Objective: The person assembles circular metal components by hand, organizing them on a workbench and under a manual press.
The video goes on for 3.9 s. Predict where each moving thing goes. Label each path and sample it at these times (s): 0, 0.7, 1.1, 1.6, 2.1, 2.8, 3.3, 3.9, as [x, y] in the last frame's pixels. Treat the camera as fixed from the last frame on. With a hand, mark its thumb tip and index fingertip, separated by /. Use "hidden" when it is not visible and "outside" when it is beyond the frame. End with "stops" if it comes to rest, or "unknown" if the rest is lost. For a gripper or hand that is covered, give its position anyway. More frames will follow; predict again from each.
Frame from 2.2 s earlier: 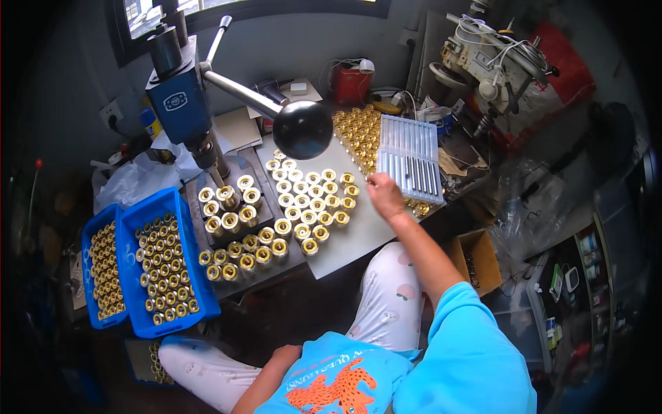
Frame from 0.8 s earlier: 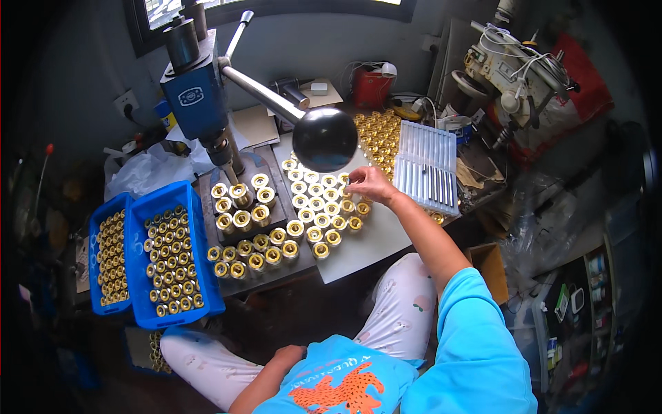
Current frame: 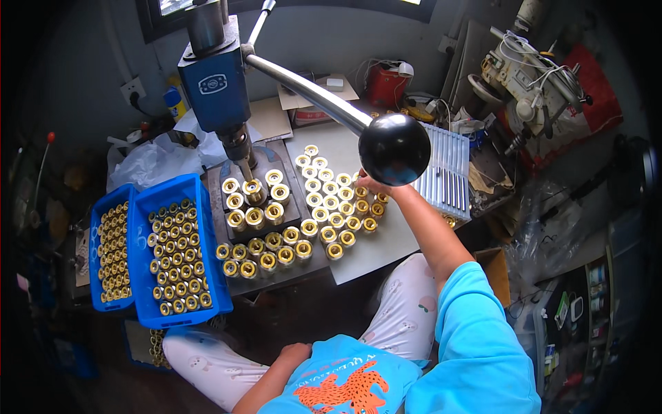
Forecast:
steel gauge pin: [358, 181] [360, 192] [358, 193] [361, 206] [354, 216] hidden hidden hidden
left hand: [311, 351]/[310, 349] [311, 350]/[311, 349] [310, 350]/[311, 348] [311, 350]/[311, 348] [312, 351]/[311, 349] [309, 350]/[307, 348] [287, 316]/[285, 319] [278, 301]/[276, 302]
right hand: [357, 184]/[361, 177] [359, 194]/[362, 190] [362, 196]/[364, 188] [363, 207]/[365, 202] [356, 217]/[357, 214] [433, 166]/[432, 161] [434, 166]/[434, 164] [402, 178]/[406, 172]

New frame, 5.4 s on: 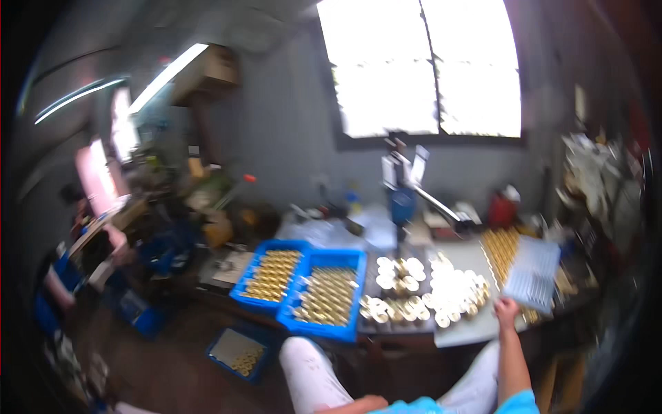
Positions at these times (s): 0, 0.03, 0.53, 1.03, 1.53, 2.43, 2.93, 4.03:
steel gauge pin: hidden hidden [487, 288] [482, 282] [484, 283] [482, 289] [475, 296] [480, 285]
right hand: [498, 303]/[500, 301] [497, 301]/[498, 300] [487, 289]/[492, 285] [482, 284]/[484, 284] [484, 284]/[487, 283] [483, 291]/[483, 290] [478, 297]/[478, 296] [485, 287]/[479, 283]

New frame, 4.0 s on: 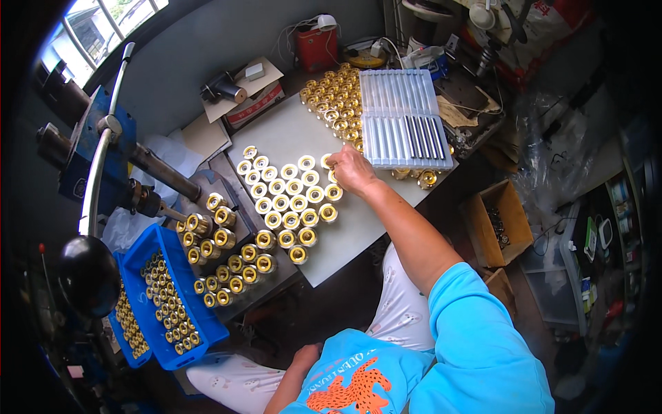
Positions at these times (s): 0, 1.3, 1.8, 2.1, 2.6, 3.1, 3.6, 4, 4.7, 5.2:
steel gauge pin: [330, 164] [329, 164] [398, 137] [414, 145] hidden hidden hidden hidden hidden hidden
steel gauge pin: hidden hidden hidden hidden [412, 142] [405, 141] [379, 144] [309, 204] [299, 188] [297, 188]
right hand: [339, 163]/[327, 161] [339, 164]/[327, 163] [397, 140]/[395, 135] [414, 155]/[413, 144] [417, 156]/[414, 142] [407, 151]/[407, 133] [380, 155]/[383, 141] [312, 214]/[313, 201] [298, 191]/[302, 181] [300, 192]/[300, 182]

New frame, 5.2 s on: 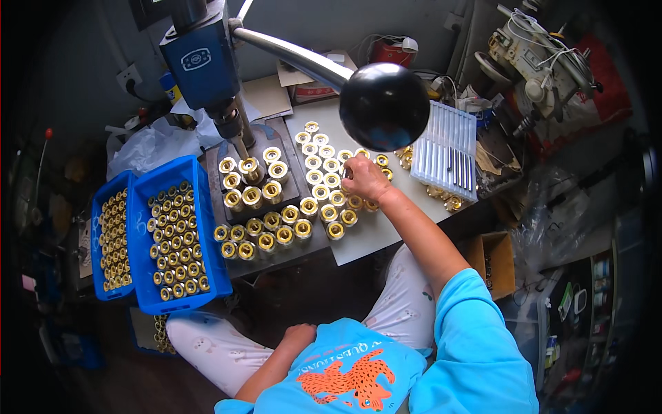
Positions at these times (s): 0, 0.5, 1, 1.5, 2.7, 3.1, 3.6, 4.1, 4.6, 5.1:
steel gauge pin: [344, 174] [369, 201] [368, 202] [347, 213] [352, 184] [378, 166] [452, 168] [450, 163] [452, 166] [349, 181]
right hand: [346, 179]/[349, 170] [372, 208]/[374, 199] [370, 209]/[372, 201] [351, 217]/[350, 212] [352, 188]/[352, 186] [380, 168]/[379, 165] [452, 173]/[453, 164] [452, 169]/[452, 160] [452, 175]/[453, 165] [352, 185]/[356, 175]

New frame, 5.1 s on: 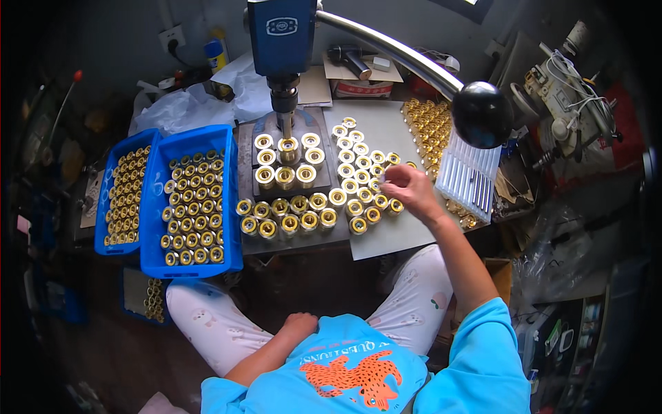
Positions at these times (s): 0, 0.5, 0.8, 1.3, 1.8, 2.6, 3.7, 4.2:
steel gauge pin: [382, 180] [314, 175] [307, 174] [309, 174] [309, 174] [288, 174] [288, 175] [273, 172]
right hand: [384, 185]/[389, 176] [315, 180]/[318, 172] [312, 176]/[316, 173] [310, 182]/[315, 175] [310, 185]/[314, 173] [290, 177]/[294, 171] [289, 176]/[295, 173] [275, 170]/[279, 167]

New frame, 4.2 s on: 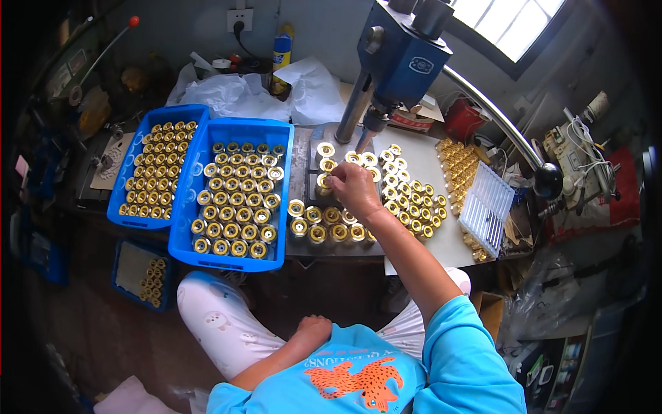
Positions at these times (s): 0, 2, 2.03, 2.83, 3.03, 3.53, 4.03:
steel gauge pin: [328, 180] [344, 186] [343, 186] [380, 228] [374, 233] [486, 217] [486, 209]
right hand: [331, 179]/[334, 177] [350, 191]/[348, 186] [350, 191]/[348, 186] [382, 232]/[384, 233] [380, 240]/[380, 238] [487, 220]/[487, 212] [480, 215]/[485, 208]

